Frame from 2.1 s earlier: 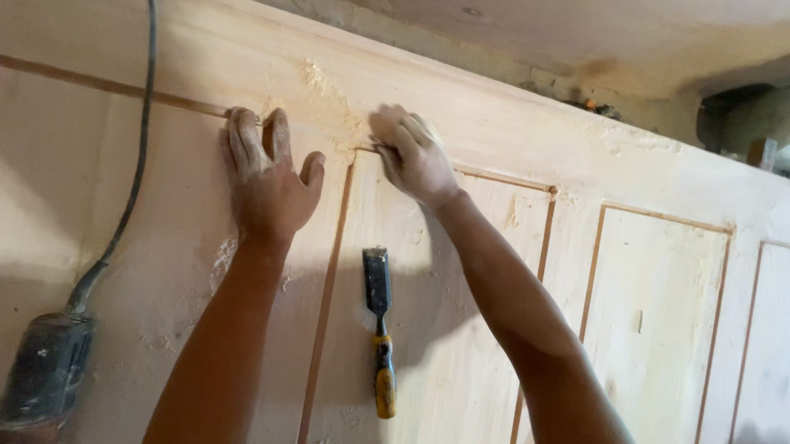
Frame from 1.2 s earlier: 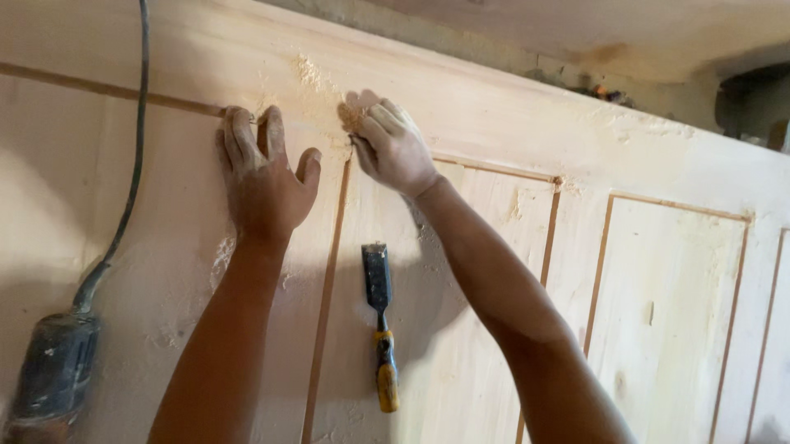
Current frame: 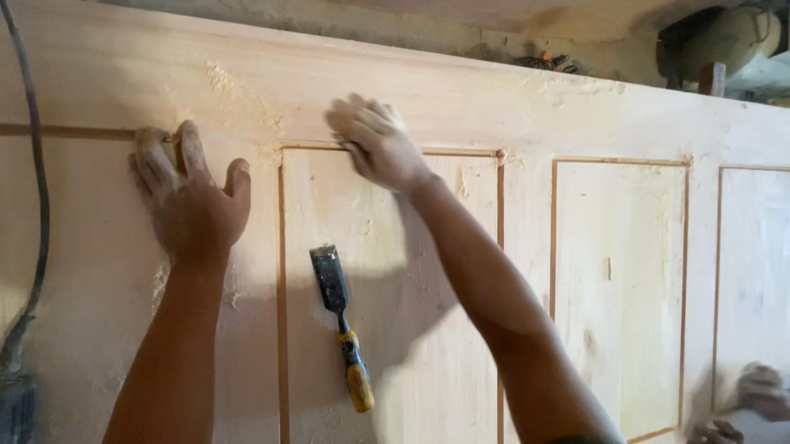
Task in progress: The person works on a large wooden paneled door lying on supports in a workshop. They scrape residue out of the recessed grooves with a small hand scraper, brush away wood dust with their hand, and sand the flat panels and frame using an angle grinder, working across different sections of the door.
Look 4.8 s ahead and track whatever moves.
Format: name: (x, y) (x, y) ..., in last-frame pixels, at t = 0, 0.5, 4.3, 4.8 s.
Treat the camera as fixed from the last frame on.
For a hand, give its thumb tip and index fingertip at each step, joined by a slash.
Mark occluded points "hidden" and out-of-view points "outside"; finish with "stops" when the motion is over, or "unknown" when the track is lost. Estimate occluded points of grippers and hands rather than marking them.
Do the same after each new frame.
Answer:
small folded sandpaper scraper: (349, 147) (384, 149) (500, 249) (494, 198)
right hand: (353, 136)/(344, 127) (384, 143)/(376, 131) (497, 233)/(494, 233) (490, 193)/(488, 193)

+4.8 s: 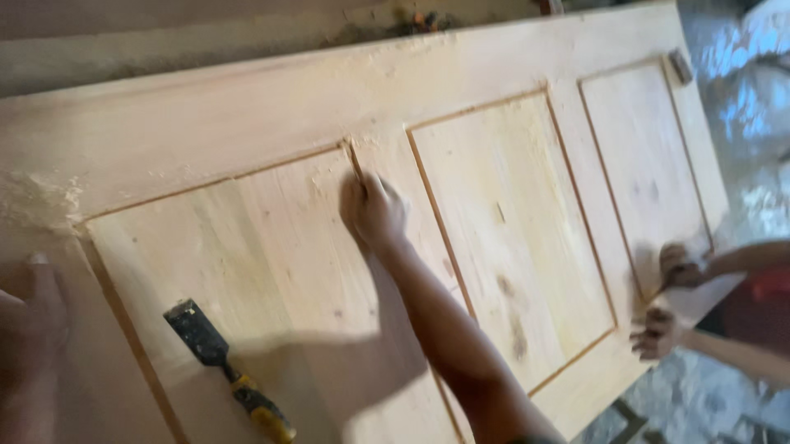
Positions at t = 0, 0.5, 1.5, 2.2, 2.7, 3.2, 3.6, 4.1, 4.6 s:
small folded sandpaper scraper: (363, 183) (452, 343) outside (420, 440) outside outside outside outside outside
right hand: (356, 180)/(357, 179) (441, 342)/(441, 347) outside (430, 443)/(424, 438) outside outside outside outside outside

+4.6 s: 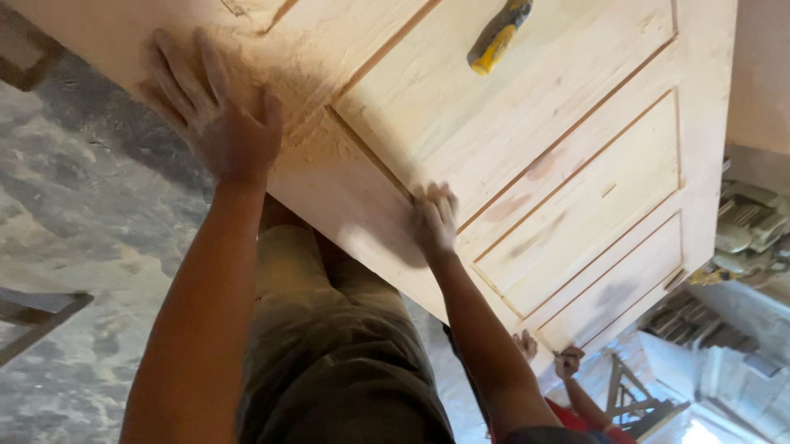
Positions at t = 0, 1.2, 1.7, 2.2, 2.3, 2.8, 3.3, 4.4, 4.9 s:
small folded sandpaper scraper: (418, 199) (326, 107) (328, 118) (362, 154) (355, 144) (485, 215) (498, 207) (520, 179) (539, 159)
left hand: (259, 94)/(195, 35) (252, 78)/(190, 28) (244, 87)/(179, 36) (235, 74)/(144, 23) (230, 70)/(144, 22) (359, 60)/outside (417, 53)/outside (389, 57)/(370, 2) (393, 54)/outside
right hand: (413, 196)/(416, 200) (338, 126)/(338, 126) (330, 147)/(328, 141) (359, 165)/(355, 157) (349, 158)/(346, 144) (465, 208)/(466, 211) (479, 201)/(481, 204) (502, 178)/(508, 179) (509, 171)/(511, 173)

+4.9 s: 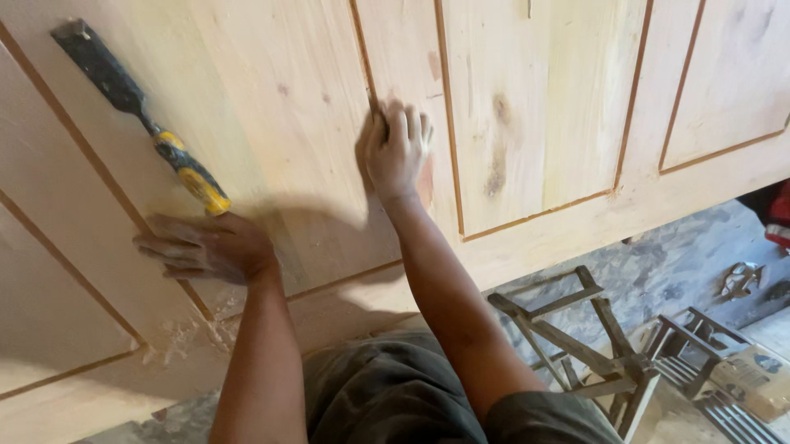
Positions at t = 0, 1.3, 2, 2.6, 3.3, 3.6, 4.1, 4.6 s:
small folded sandpaper scraper: (378, 111) (385, 139) (360, 193) (275, 182) stops
left hand: (205, 211)/(148, 221) (211, 205)/(155, 217) (220, 193)/(155, 210) (241, 189)/(174, 181) (353, 421)/(348, 404) (298, 316)/(296, 300) (310, 336)/(299, 323) (381, 368)/(363, 348)
right hand: (385, 132)/(389, 132) (393, 137)/(396, 131) (364, 187)/(368, 191) (373, 194)/(377, 183) (328, 357)/(180, 413) (437, 415)/(405, 348) (441, 340)/(439, 346) (425, 322)/(424, 317)

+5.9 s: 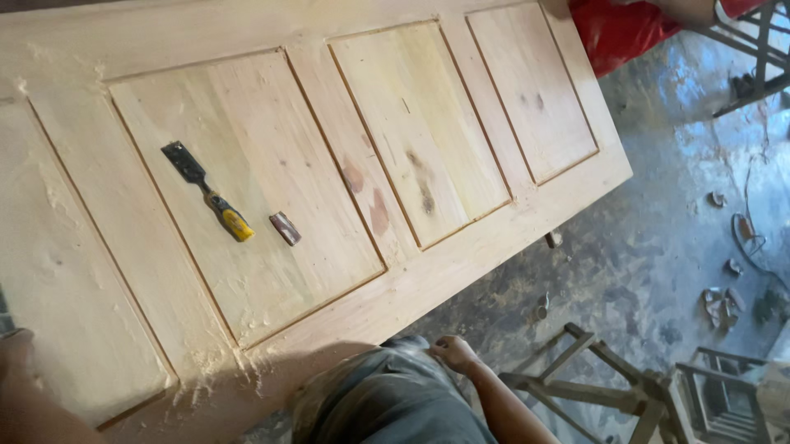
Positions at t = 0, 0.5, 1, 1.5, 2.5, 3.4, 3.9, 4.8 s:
orange and black corded angle grinder: (5, 323) (257, 342) (301, 351) (340, 379) (413, 212) (458, 164) (441, 177) (297, 111)
left hand: (60, 342)/(16, 342) (274, 359)/(246, 338) (335, 379)/(312, 364) (348, 385)/(329, 379) (408, 270)/(383, 249) (223, 195)/(212, 209) (221, 219)/(221, 216) (64, 65)/(62, 57)
right hand: (429, 345)/(435, 343) (331, 360)/(303, 322) (367, 384)/(330, 383) (357, 381)/(300, 369) (424, 219)/(406, 211) (465, 151)/(457, 147) (443, 169)/(432, 157) (300, 102)/(293, 88)

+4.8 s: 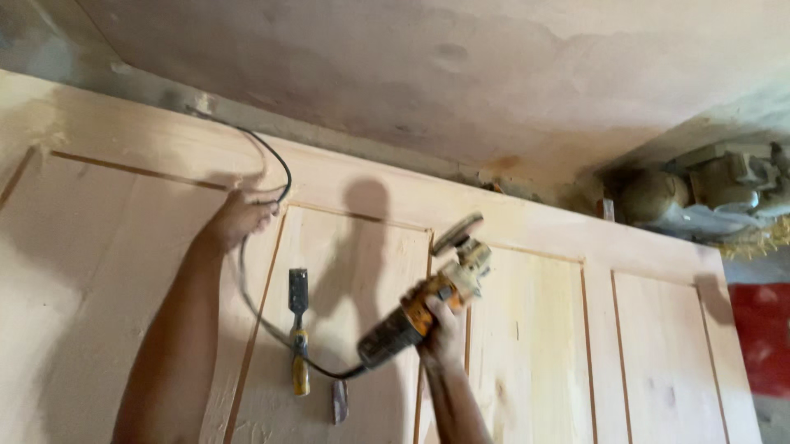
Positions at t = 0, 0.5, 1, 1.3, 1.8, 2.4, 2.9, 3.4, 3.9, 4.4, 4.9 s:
orange and black corded angle grinder: (423, 308) (458, 312) (456, 364) (487, 397) outside outside outside outside outside outside outside
left hand: (279, 196)/(282, 186) (162, 48)/(173, 44) (279, 140)/(277, 154) (350, 262)/(363, 259) outside (401, 402)/(410, 409) (398, 433)/(409, 440) outside (409, 443)/outside outside outside
right hand: (431, 302)/(431, 283) (478, 302)/(467, 294) (464, 355)/(462, 337) (494, 394)/(491, 373) outside/(510, 434) outside outside/(516, 434) outside outside/(529, 441) outside/(491, 430) outside

